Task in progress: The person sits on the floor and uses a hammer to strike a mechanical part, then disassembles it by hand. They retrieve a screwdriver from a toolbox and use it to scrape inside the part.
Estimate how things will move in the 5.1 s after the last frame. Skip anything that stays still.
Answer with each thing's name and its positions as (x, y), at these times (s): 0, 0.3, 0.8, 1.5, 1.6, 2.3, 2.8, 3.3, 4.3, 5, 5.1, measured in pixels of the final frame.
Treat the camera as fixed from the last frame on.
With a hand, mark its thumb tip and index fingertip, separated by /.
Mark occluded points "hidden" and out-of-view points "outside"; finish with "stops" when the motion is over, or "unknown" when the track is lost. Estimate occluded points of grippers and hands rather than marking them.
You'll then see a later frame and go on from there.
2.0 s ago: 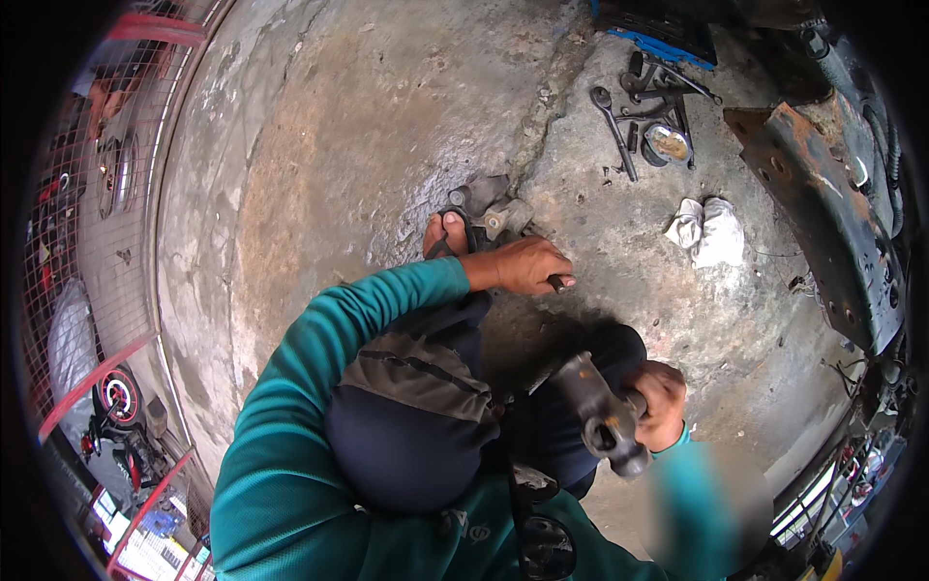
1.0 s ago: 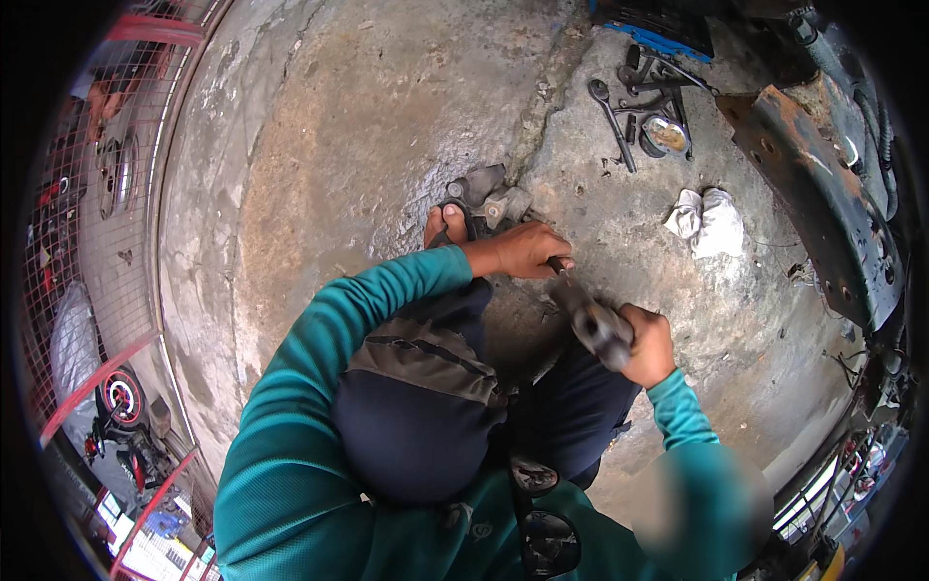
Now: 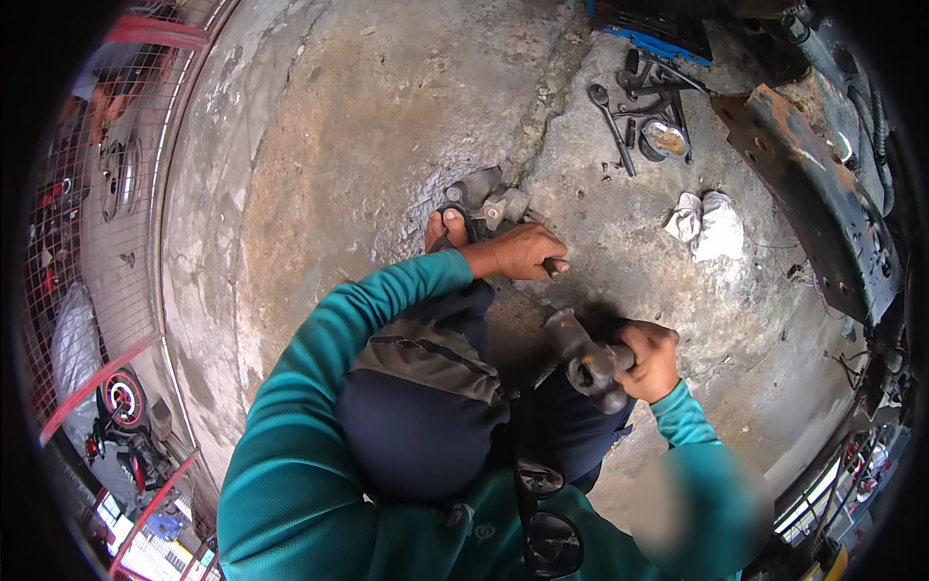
ball-peen hammer: (604, 363) (604, 347) (617, 337) (610, 326) (611, 326) (612, 325) (617, 327) (616, 324) (613, 321) (611, 321) (606, 317)
steel chisel rod: (543, 261) (541, 255) (534, 196) (483, 169) (473, 167) (412, 157) (504, 177) (472, 165) (505, 201) (514, 157) (503, 162)
grey cast metal pump housing: (486, 198) (486, 198) (486, 198) (509, 193) (505, 190) (446, 180) (485, 214) (493, 188) (503, 220) (510, 208) (510, 208)
left hand: (562, 270)/(543, 260) (563, 263)/(543, 252) (565, 203)/(538, 204) (507, 207)/(497, 176) (498, 204)/(491, 171) (435, 166)/(429, 160) (508, 202)/(498, 187) (491, 183)/(473, 168) (507, 221)/(495, 203) (519, 182)/(499, 172) (513, 190)/(494, 172)
right hand: (606, 344)/(613, 324) (608, 342)/(615, 322) (610, 361)/(624, 344) (604, 348)/(621, 348) (604, 348)/(621, 347) (608, 347)/(620, 347) (608, 347)/(619, 341) (609, 346)/(617, 350) (609, 347)/(613, 333) (604, 335)/(614, 319) (599, 342)/(607, 319)

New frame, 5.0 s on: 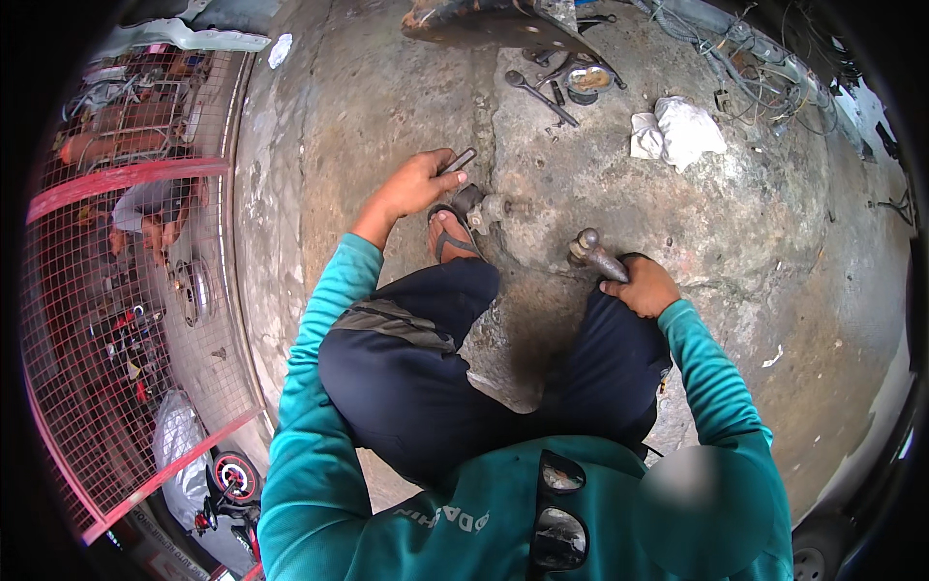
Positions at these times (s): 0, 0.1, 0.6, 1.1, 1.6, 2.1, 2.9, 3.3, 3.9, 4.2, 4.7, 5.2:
ball-peen hammer: (607, 263) (604, 263) (604, 267) (606, 268) (613, 266) (625, 266) (615, 274) (616, 260) (628, 230) (602, 230) (612, 192) (619, 179)
steel chisel rod: (451, 166) (452, 173) (477, 214) (483, 210) (527, 194) (545, 215) (546, 210) (547, 208) (547, 207) (544, 199) stops
left hand: (462, 181)/(449, 182) (468, 190)/(453, 184) (490, 220)/(475, 204) (498, 221)/(481, 209) (555, 202)/(537, 209) (564, 235)/(544, 235) (564, 232)/(549, 228) (566, 228)/(556, 217) (562, 225)/(558, 215) (561, 225)/(552, 217) (563, 215)/(552, 212) (567, 212)/(548, 212)
right hand: (603, 278)/(612, 261) (603, 287)/(610, 265) (602, 289)/(616, 279) (603, 289)/(616, 277) (607, 287)/(620, 268) (614, 288)/(628, 264) (597, 293)/(610, 296) (586, 285)/(601, 267) (583, 252)/(595, 234) (586, 238)/(602, 247) (604, 203)/(603, 214) (595, 189)/(605, 209)

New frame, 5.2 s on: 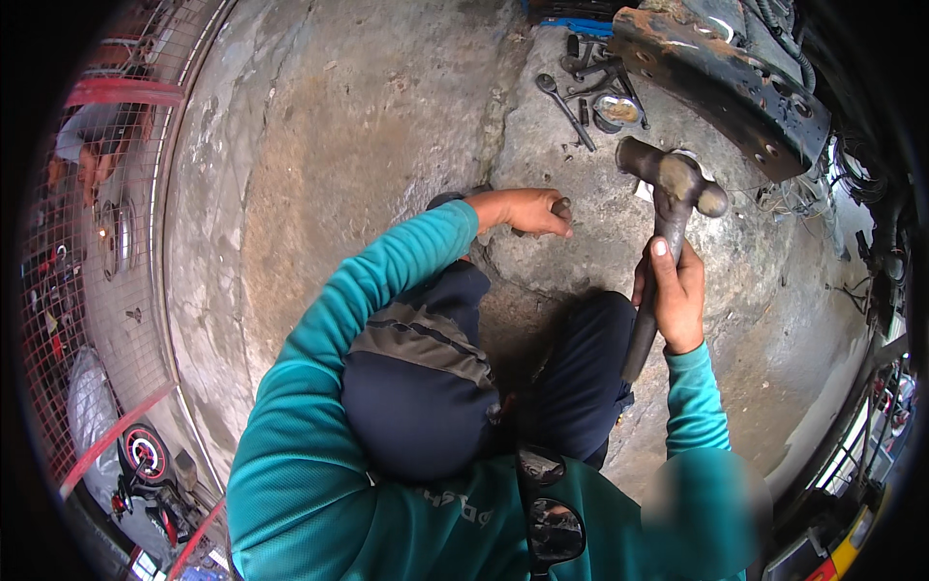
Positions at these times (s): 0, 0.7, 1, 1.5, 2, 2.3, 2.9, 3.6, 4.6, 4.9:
ball-peen hammer: (668, 235) (615, 254) (595, 267) (632, 306) (626, 296) (660, 241) (657, 229) (640, 246) (582, 321) (608, 328)
steel chisel rod: (553, 211) (547, 220) (538, 222) (545, 197) (555, 207) (552, 210) (542, 202) (551, 212) (519, 268) (535, 193)
left hand: (575, 236)/(553, 230) (564, 249)/(554, 235) (554, 249)/(543, 242) (582, 212)/(547, 217) (587, 225)/(558, 226) (594, 225)/(564, 223) (585, 210)/(559, 213) (570, 233)/(557, 231) (530, 279)/(522, 268) (575, 190)/(552, 197)
right hand: (647, 239)/(639, 256) (607, 266)/(613, 267) (591, 289)/(612, 288) (621, 307)/(621, 317) (618, 302)/(614, 301) (647, 236)/(635, 258) (653, 202)/(652, 235) (621, 249)/(626, 265) (581, 340)/(604, 326) (599, 336)/(608, 345)

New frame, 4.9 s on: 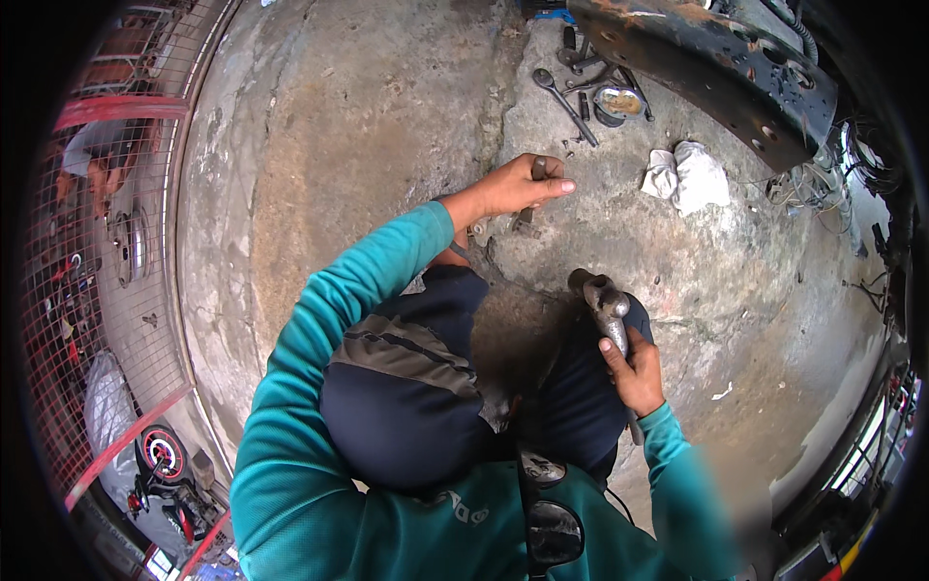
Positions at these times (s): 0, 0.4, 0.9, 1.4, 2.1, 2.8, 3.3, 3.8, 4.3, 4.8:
ball-peen hammer: (613, 331) (629, 318) (641, 259) (624, 257) (635, 270) (615, 258) (626, 259) (637, 255) (642, 234) (624, 240)
steel chisel rod: (533, 192) (549, 209) (545, 218) (548, 212) (535, 189) (537, 218) (549, 221) (543, 203) (545, 204) (540, 215)
left hand: (573, 188)/(550, 196) (576, 231)/(548, 227) (570, 240)/(550, 235) (566, 240)/(553, 234) (574, 191)/(558, 201) (581, 235)/(559, 229) (570, 249)/(566, 242) (579, 213)/(574, 210) (588, 211)/(571, 214) (578, 225)/(567, 223)
right hand: (602, 340)/(613, 348) (617, 326)/(620, 333) (626, 268)/(632, 270) (611, 263)/(619, 269) (619, 273)/(623, 279) (603, 265)/(617, 276) (614, 268)/(620, 277) (626, 261)/(621, 276) (629, 235)/(630, 259) (613, 238)/(623, 262)

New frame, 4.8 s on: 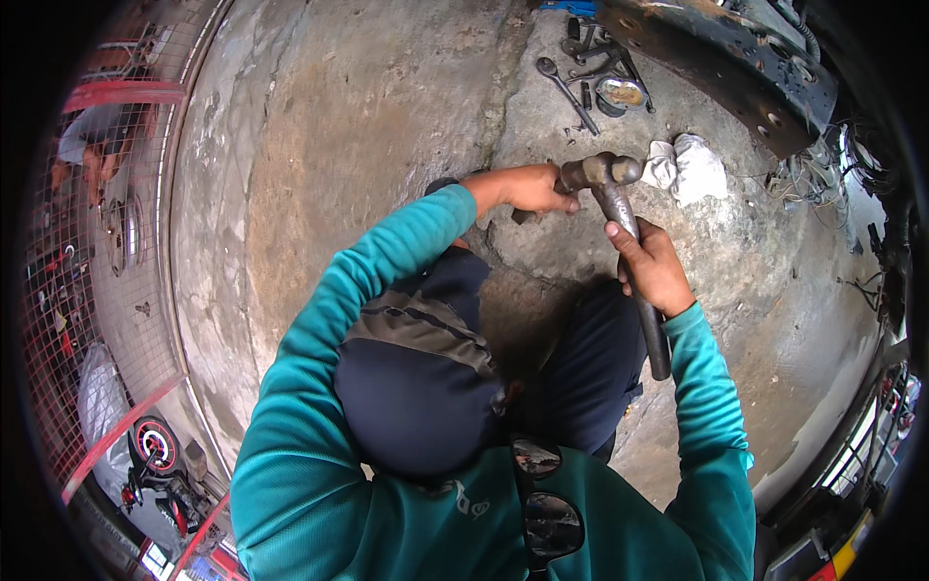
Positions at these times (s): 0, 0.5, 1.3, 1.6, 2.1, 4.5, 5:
steel chisel rod: (539, 202) (524, 211) (593, 224) stops
grey cast metal pump housing: (477, 177) (477, 177) (495, 203) (467, 190) (499, 206) (477, 198) (472, 199)
left hand: (577, 212)/(566, 210) (565, 211)/(562, 209) (321, 291)/(319, 264) (240, 381)/(233, 357) (497, 225)/(516, 180) unknown
right hand: (613, 224)/(622, 248) (608, 237)/(627, 236) (502, 210)/(516, 201) (506, 183)/(522, 178) (506, 211)/(528, 188) (514, 195)/(528, 175) (511, 190)/(521, 169)

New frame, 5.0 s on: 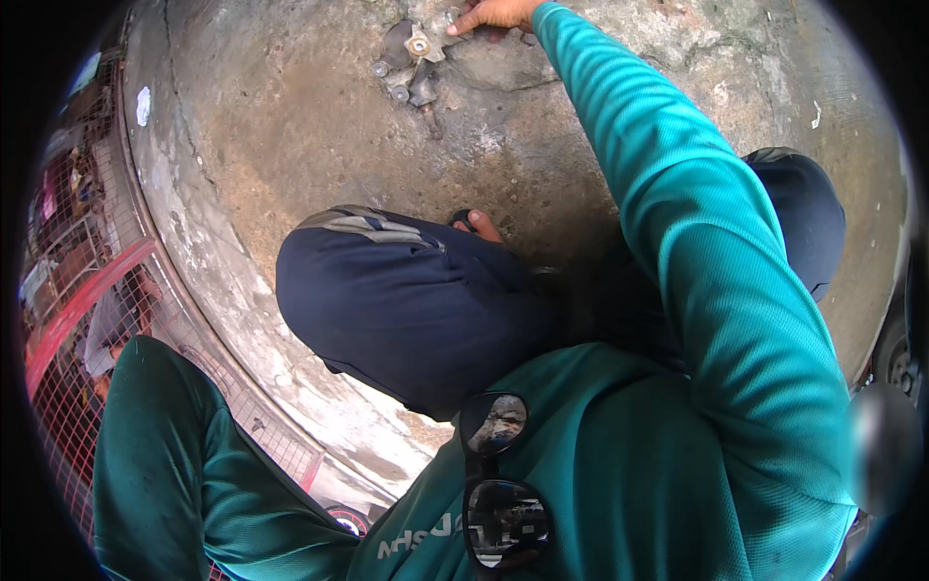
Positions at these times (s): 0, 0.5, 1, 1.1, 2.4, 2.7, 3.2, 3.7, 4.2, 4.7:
grey cast metal pump housing: (417, 57) (422, 55) (434, 46) (422, 63) (429, 55) (438, 44) (432, 55) (429, 53) (456, 48) (449, 45)
right hand: (450, 23)/(447, 8) (433, 17)/(462, 23) (453, 21)/outside (443, 30)/(456, 8) (451, 41)/(460, 12) (469, 53)/(459, 11) (454, 42)/(467, 15) (436, 53)/(462, 21) (453, 49)/(491, 34) (444, 46)/(473, 15)

